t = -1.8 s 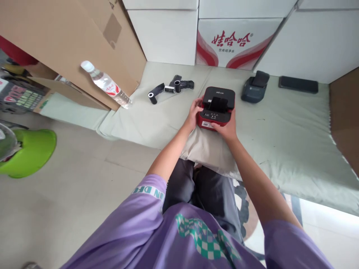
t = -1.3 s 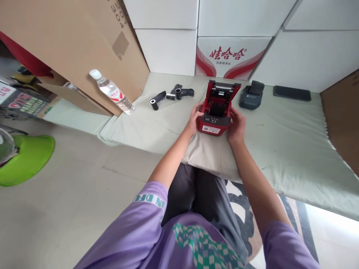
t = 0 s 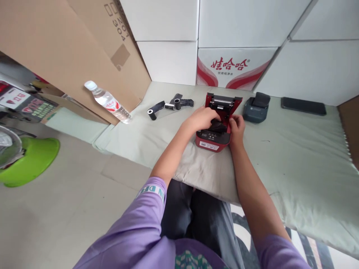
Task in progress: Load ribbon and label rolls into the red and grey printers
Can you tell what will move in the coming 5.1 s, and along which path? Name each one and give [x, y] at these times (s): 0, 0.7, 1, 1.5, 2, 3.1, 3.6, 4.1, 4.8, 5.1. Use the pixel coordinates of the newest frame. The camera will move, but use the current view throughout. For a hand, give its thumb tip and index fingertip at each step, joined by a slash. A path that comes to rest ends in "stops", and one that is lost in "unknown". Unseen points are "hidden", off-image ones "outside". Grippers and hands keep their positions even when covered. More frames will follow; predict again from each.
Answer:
black ribbon roll with white core: [217, 126] [166, 105] [171, 110] stops
black ribbon roll with white core: [153, 113] [153, 113] [153, 113] [153, 111] [179, 95] [215, 126] [217, 125] [212, 128] stops
left hand: [212, 124]/[221, 124] [170, 109]/[167, 103] [173, 115]/[172, 108] [157, 115]/[147, 108] [179, 84]/[179, 79] [222, 126]/[215, 130] [215, 123]/[218, 127] [212, 101]/[214, 98] [206, 121]/[215, 113] [207, 118]/[212, 111]
right hand: [230, 116]/[230, 118] [230, 115]/[231, 117] [230, 115]/[230, 116] [230, 115]/[230, 117] [230, 115]/[229, 116] [231, 118]/[234, 106] [229, 117]/[234, 103] [240, 117]/[227, 108] [227, 120]/[228, 110] [230, 120]/[231, 115]

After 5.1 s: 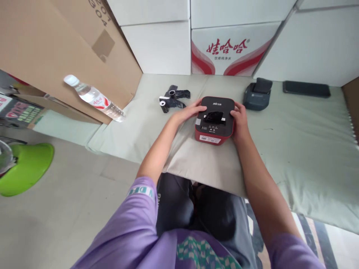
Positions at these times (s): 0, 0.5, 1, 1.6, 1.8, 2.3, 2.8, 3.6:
red printer with black lid: [215, 120] [222, 90] [224, 87] stops
small grey printer: [257, 96] [257, 96] [257, 96] [256, 92] [258, 94] [209, 119] [208, 121] [208, 125]
black ribbon roll with white core: [214, 117] [220, 82] [223, 77] stops
left hand: [206, 109]/[211, 101] [206, 87]/[215, 81] [211, 83]/[217, 75] [203, 113]/[206, 113] [202, 110]/[205, 111] [203, 106]/[208, 113] [204, 106]/[208, 111] [199, 115]/[203, 113]
right hand: [231, 109]/[232, 103] [213, 108]/[229, 82] [218, 97]/[233, 77] [241, 104]/[277, 84] [246, 109]/[290, 80] [202, 129]/[227, 104] [200, 130]/[224, 105] [208, 123]/[224, 106]

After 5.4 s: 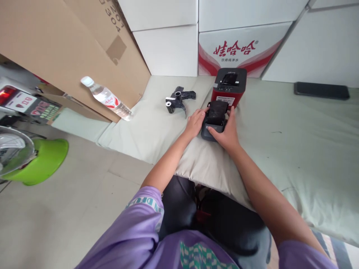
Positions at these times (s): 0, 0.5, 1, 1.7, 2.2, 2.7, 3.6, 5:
black ribbon roll with white core: [217, 112] [213, 116] [215, 122] [217, 119] [214, 113] [215, 117] [216, 116] [145, 99]
left hand: [203, 110]/[209, 107] [203, 111]/[209, 113] [209, 118]/[212, 115] [210, 123]/[215, 118] [212, 118]/[215, 114] [210, 121]/[213, 118] [212, 119]/[214, 117] [146, 100]/[146, 99]
right hand: [207, 128]/[230, 105] [213, 129]/[215, 119] [235, 121]/[218, 127] [229, 120]/[224, 107] [229, 119]/[230, 107] [228, 119]/[227, 108] [218, 123]/[222, 110] [220, 123]/[222, 111]

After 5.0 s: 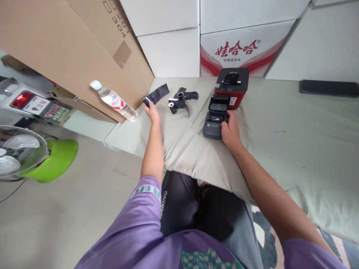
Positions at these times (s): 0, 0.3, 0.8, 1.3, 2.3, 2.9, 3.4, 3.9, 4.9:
small grey printer: [215, 122] [215, 122] [215, 122] [215, 122] [215, 124] [218, 123] [218, 126] [217, 126] [224, 123]
black ribbon roll with white core: [173, 107] [173, 107] [173, 107] [187, 109] [217, 113] [219, 115] [219, 115] [219, 115] [235, 119]
black ribbon roll with white core: [149, 101] [156, 103] [157, 104] stops
left hand: [150, 102]/[150, 100] [162, 105]/[157, 106] [163, 102]/[157, 101] unknown
right hand: [222, 123]/[224, 111] [221, 122]/[224, 112] [220, 122]/[224, 112] [220, 122]/[223, 112] [231, 116]/[234, 112] [228, 116]/[231, 104] [223, 115]/[225, 109] [222, 116]/[224, 109] [215, 132]/[233, 114]

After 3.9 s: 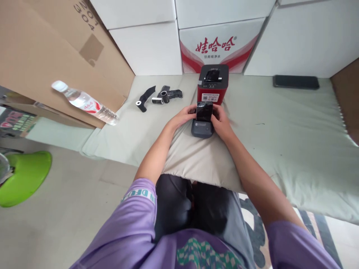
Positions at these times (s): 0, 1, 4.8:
red printer with black lid: [213, 84] [213, 84] [209, 120]
small grey printer: [203, 123] [209, 120] [258, 97]
black ribbon roll with white core: [204, 111] [219, 115] [268, 82]
left hand: [203, 117]/[205, 109] [191, 102]/[196, 102] [194, 120]/[201, 98]
right hand: [207, 112]/[208, 105] [202, 129]/[217, 109] unknown

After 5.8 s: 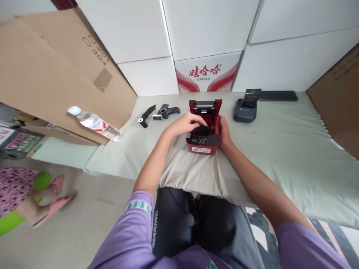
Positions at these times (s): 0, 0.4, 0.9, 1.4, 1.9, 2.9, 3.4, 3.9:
black ribbon roll with white core: [201, 130] [203, 130] [182, 100] [157, 110] [163, 117] [162, 122] stops
black ribbon roll with dark core: [164, 113] [164, 113] hidden hidden hidden [165, 112] [162, 101] [185, 106]
left hand: [199, 128]/[207, 131] [198, 127]/[203, 130] [183, 112]/[183, 102] [163, 113]/[157, 112] [166, 124]/[166, 117] [164, 113]/[158, 112] [163, 103]/[161, 103] [194, 104]/[190, 100]

